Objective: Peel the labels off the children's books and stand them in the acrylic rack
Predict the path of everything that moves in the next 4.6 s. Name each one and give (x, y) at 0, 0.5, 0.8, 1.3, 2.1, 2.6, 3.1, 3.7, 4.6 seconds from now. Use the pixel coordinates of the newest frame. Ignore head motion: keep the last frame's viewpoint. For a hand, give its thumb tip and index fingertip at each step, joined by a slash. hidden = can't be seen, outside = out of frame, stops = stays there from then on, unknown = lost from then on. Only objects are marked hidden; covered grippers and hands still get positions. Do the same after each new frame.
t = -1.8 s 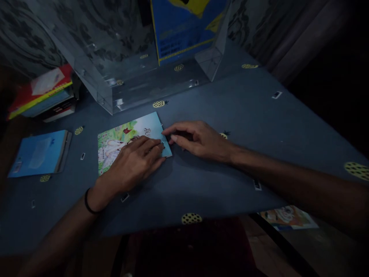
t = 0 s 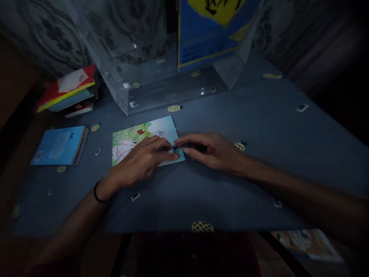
book with illustrated girl cover: (148, 144) (160, 161) (161, 160) (162, 160) (164, 148) stops
left hand: (162, 155)/(178, 156) (143, 146)/(148, 138) (151, 145)/(156, 137) (180, 200)/(194, 170) (166, 180)/(173, 177) (169, 185)/(174, 185) (170, 190)/(171, 189) (165, 192)/(178, 188) (172, 189)/(174, 187)
right hand: (182, 149)/(171, 145) (192, 131)/(185, 130) (193, 131)/(183, 128) (191, 135)/(184, 132) (181, 167)/(173, 170) (177, 183)/(179, 185) (180, 188)/(178, 188) (180, 190)/(175, 191) (181, 187)/(176, 187)

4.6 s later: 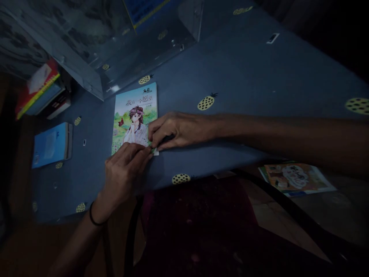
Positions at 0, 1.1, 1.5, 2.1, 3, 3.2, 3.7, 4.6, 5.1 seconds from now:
book with illustrated girl cover: (135, 121) (135, 121) (131, 122) (118, 116) (121, 118) (121, 116) (123, 113) stops
left hand: (150, 154)/(152, 153) (143, 166)/(157, 155) (149, 165)/(160, 151) (99, 155)/(110, 154) (146, 122)/(151, 110) (153, 111)/(150, 108) (150, 108)/(151, 111) (152, 110)/(150, 110) (149, 114)/(155, 107)
right hand: (157, 151)/(154, 152) (162, 150)/(155, 155) (164, 142)/(151, 145) (158, 117)/(149, 123) (165, 99)/(146, 100) (167, 99)/(147, 100) (167, 99)/(152, 105) (156, 105)/(160, 113) (160, 106)/(160, 113)

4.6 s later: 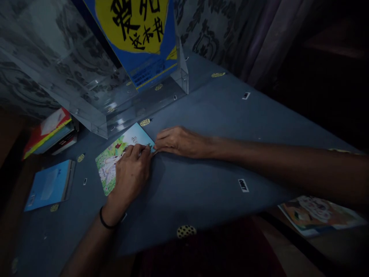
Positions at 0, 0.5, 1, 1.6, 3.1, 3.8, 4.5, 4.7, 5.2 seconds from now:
book with illustrated girl cover: (125, 158) (125, 158) (125, 157) (124, 157) (138, 185) (121, 170) (137, 141) (139, 145) (154, 150)
left hand: (151, 153)/(150, 151) (149, 156)/(155, 148) (147, 161)/(158, 150) (137, 146)/(143, 136) (113, 159)/(121, 154) (79, 155)/(92, 134) (101, 163)/(123, 150) (117, 153)/(129, 147) (123, 154)/(131, 154)
right hand: (155, 150)/(159, 155) (159, 151)/(159, 156) (161, 146)/(157, 151) (159, 158)/(153, 156) (152, 154)/(152, 143) (134, 166)/(147, 161) (148, 152)/(168, 153) (151, 151)/(167, 155) (168, 149)/(159, 150)

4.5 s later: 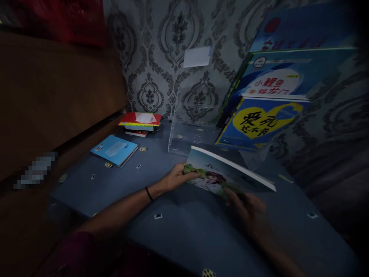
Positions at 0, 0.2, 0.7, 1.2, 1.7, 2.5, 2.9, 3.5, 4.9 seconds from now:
book with illustrated girl cover: (219, 178) (213, 180) (220, 192) (227, 196) (214, 182) (260, 128) (259, 130) (268, 132) (257, 137)
left hand: (202, 176)/(200, 175) (199, 174)/(198, 174) (196, 176)/(194, 179) (199, 178)/(201, 178) (198, 172)/(197, 172) (237, 130)/(223, 135) (233, 134)/(224, 137) (234, 135)/(232, 134) (230, 141)/(229, 141)
right hand: (224, 192)/(224, 202) (227, 193)/(225, 204) (233, 201)/(220, 194) (239, 209)/(226, 194) (243, 193)/(226, 185) (287, 138)/(275, 144) (287, 142)/(281, 150) (298, 142)/(291, 145) (283, 146)/(279, 148)

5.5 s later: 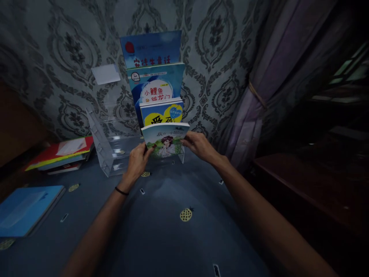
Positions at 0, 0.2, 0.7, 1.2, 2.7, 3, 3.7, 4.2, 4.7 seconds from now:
book with illustrated girl cover: (165, 141) (166, 145) (166, 146) (166, 144) (164, 144) (165, 144) (168, 144) (170, 149) (170, 149)
light blue book: (26, 209) (26, 209) (26, 209) (26, 209) (26, 209) (26, 209) (26, 209) (19, 208) (36, 214)
left hand: (151, 149)/(151, 148) (152, 151)/(152, 152) (152, 153)/(147, 153) (151, 153)/(148, 156) (151, 153)/(149, 156) (149, 155)/(148, 157) (111, 183)/(112, 184) (52, 205)/(41, 200) (68, 220)/(54, 209)
right hand: (181, 141)/(179, 143) (181, 144)/(179, 146) (182, 145)/(182, 144) (180, 144)/(182, 143) (176, 147)/(173, 143) (176, 147)/(172, 143) (175, 150)/(173, 145) unknown

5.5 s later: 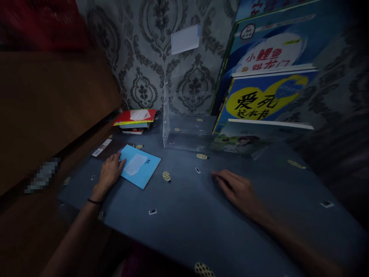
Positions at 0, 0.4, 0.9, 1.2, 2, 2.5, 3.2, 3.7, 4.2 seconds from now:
light blue book: (136, 165) (142, 168) (148, 173) (148, 172) (182, 178) (191, 182) (240, 208) (243, 205) (240, 201)
left hand: (124, 159)/(121, 152) (130, 163)/(127, 158) (160, 173)/(159, 171) (135, 165)/(134, 158) (155, 177)/(150, 177) (167, 172)/(163, 168) (206, 188)/(203, 180) (205, 185)/(204, 178) (202, 185)/(203, 177)
right hand: (218, 178)/(209, 176) (217, 177)/(209, 177) (218, 178)/(209, 177) (219, 178)/(209, 175) (217, 179)/(207, 176) (223, 197)/(215, 196) (211, 211)/(207, 191) (215, 232)/(206, 199) (214, 230)/(204, 196)

